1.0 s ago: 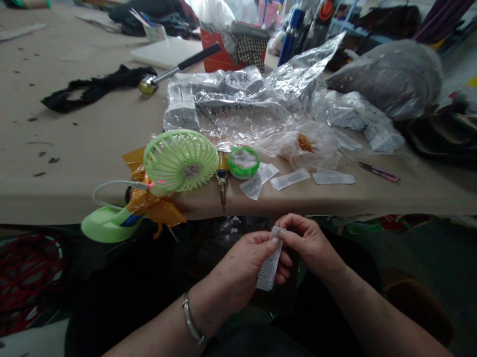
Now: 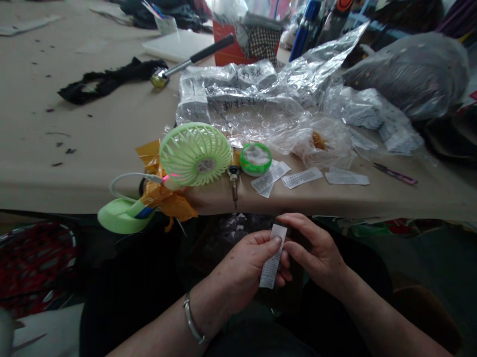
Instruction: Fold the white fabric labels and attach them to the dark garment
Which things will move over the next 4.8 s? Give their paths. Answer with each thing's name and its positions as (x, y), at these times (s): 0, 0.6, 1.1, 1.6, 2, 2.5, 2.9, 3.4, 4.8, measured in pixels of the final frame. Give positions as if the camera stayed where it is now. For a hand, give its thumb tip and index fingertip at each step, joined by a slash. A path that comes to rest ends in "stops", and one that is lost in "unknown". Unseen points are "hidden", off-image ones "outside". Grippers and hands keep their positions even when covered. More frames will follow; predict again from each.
white printed fabric label bunch: (272, 258) (253, 251) (235, 221) (236, 218) (236, 217) (236, 220) hidden hidden hidden
white printed fabric label bunch: hidden hidden hidden hidden hidden hidden (273, 172) (271, 217) (288, 232)
left hand: (287, 238)/(290, 250) (263, 233)/(268, 247) (239, 227)/(246, 224) (233, 216)/(239, 219) (231, 214)/(238, 220) (232, 217)/(239, 224) (236, 228)/(240, 223) (269, 207)/(280, 214) (303, 214)/(303, 219)
right hand: (286, 244)/(279, 221) (261, 228)/(262, 232) (242, 219)/(242, 223) (241, 213)/(239, 216) (240, 212)/(238, 215) (242, 218)/(239, 216) (264, 204)/(261, 187) (281, 236)/(273, 234) (295, 244)/(290, 246)

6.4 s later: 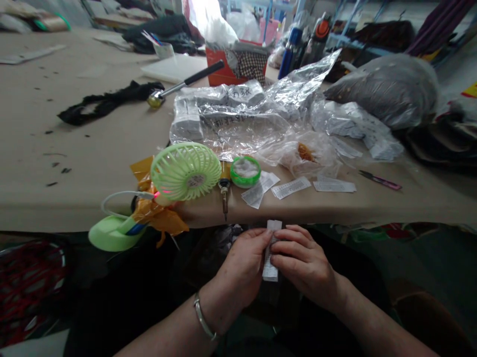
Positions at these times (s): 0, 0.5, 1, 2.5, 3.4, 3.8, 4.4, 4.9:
white printed fabric label bunch: (271, 252) (270, 253) (273, 267) (259, 269) (238, 245) (228, 239) (226, 233) (226, 232)
left hand: (285, 232)/(283, 237) (282, 233)/(285, 239) (285, 240)/(293, 253) (275, 249)/(278, 259) (244, 248)/(252, 255) (225, 235)/(232, 238) (223, 228)/(230, 232) (220, 227)/(228, 233)
right hand: (280, 263)/(272, 264) (278, 266)/(271, 266) (279, 235)/(282, 242) (272, 250)/(265, 228) (241, 241)/(243, 245) (232, 232)/(232, 237) (230, 226)/(231, 231) (231, 225)/(231, 231)

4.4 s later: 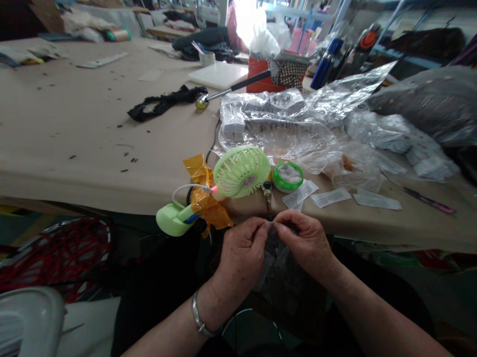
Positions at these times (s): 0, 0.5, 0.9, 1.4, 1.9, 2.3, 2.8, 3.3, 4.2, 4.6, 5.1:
white printed fabric label bunch: hidden hidden hidden (307, 185) (304, 209) (309, 239) (307, 247) (320, 251) (315, 259) stops
left hand: (267, 227)/(273, 232) (265, 225)/(272, 233) (266, 244)/(270, 235) (271, 252)/(276, 253) (299, 239)/(302, 249) (319, 226)/(319, 231) (315, 230)/(319, 234) (328, 233)/(331, 238) (324, 239)/(324, 243) (324, 239)/(326, 244) (328, 241)/(324, 245)
right hand: (275, 225)/(275, 231) (276, 225)/(275, 231) (301, 202)/(294, 196) (296, 213)/(296, 203) (310, 223)/(305, 223) (327, 245)/(322, 228) (338, 219)/(332, 217) (331, 265)/(327, 271) (358, 220)/(371, 198) (386, 229)/(383, 223) (321, 270)/(314, 269)

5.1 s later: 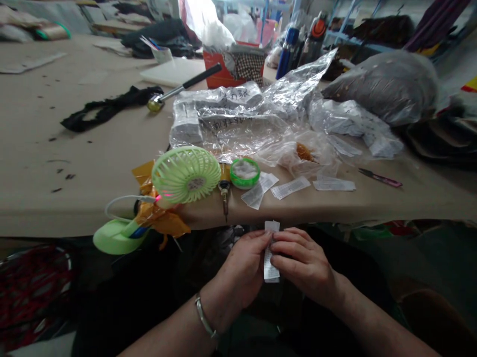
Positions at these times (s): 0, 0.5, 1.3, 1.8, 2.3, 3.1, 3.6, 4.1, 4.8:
white printed fabric label bunch: (271, 253) (266, 257) (270, 272) (261, 265) (249, 266) (229, 239) (227, 235) (227, 231) hidden
left hand: (282, 234)/(282, 238) (279, 235)/(280, 240) (286, 252)/(287, 268) (274, 242)/(278, 254) (260, 241)/(266, 250) (228, 237)/(235, 238) (222, 229)/(230, 234) (221, 226)/(228, 232) (234, 246)/(239, 243)
right hand: (279, 263)/(272, 263) (278, 274)/(269, 267) (280, 258)/(272, 247) (274, 251)/(267, 232) (266, 239)/(262, 226) (234, 234)/(233, 237) (232, 227)/(230, 231) (232, 223)/(231, 226) (257, 217)/(253, 203)

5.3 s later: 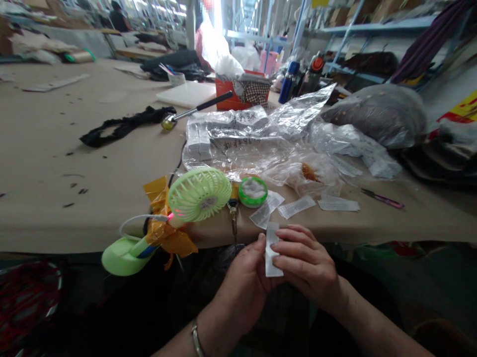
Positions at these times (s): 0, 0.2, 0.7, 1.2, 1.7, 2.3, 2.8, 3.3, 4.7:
white printed fabric label bunch: (273, 250) (278, 254) (280, 264) (290, 265) (287, 269) (288, 273) (283, 277) (285, 292) (247, 286)
left hand: (271, 236)/(283, 240) (290, 240)/(290, 244) (285, 246)/(291, 248) (297, 244)/(303, 248) (293, 249)/(296, 250) (299, 255)/(303, 256) (300, 259)/(300, 260) (298, 267)/(302, 284) (257, 268)/(262, 289)
right hand: (283, 269)/(275, 267) (292, 264)/(281, 255) (306, 232)/(298, 229) (296, 284)/(291, 290) (328, 229)/(329, 211) (297, 285)/(291, 289) (290, 288)/(286, 295) (303, 285)/(281, 253) (251, 260)/(253, 267)

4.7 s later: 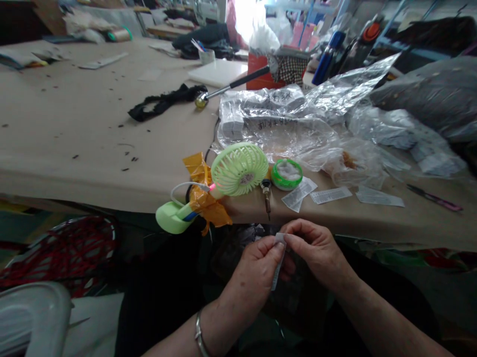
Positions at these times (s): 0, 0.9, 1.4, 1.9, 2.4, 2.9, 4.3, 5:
white printed fabric label bunch: (279, 258) (267, 230) (267, 227) hidden hidden hidden hidden hidden
white printed fabric label bunch: hidden hidden hidden hidden (305, 183) (301, 202) (318, 245) (317, 253)
left hand: (289, 243)/(293, 263) (265, 225)/(271, 230) (262, 222)/(269, 228) (263, 239)/(265, 231) (269, 249)/(274, 251) (294, 240)/(297, 245) (329, 231)/(327, 231) (325, 236)/(325, 240)
right hand: (284, 236)/(284, 242) (274, 223)/(272, 227) (273, 220)/(272, 226) (292, 196)/(290, 179) (297, 213)/(295, 198) (307, 213)/(302, 214) (327, 256)/(318, 254) (361, 219)/(369, 199)

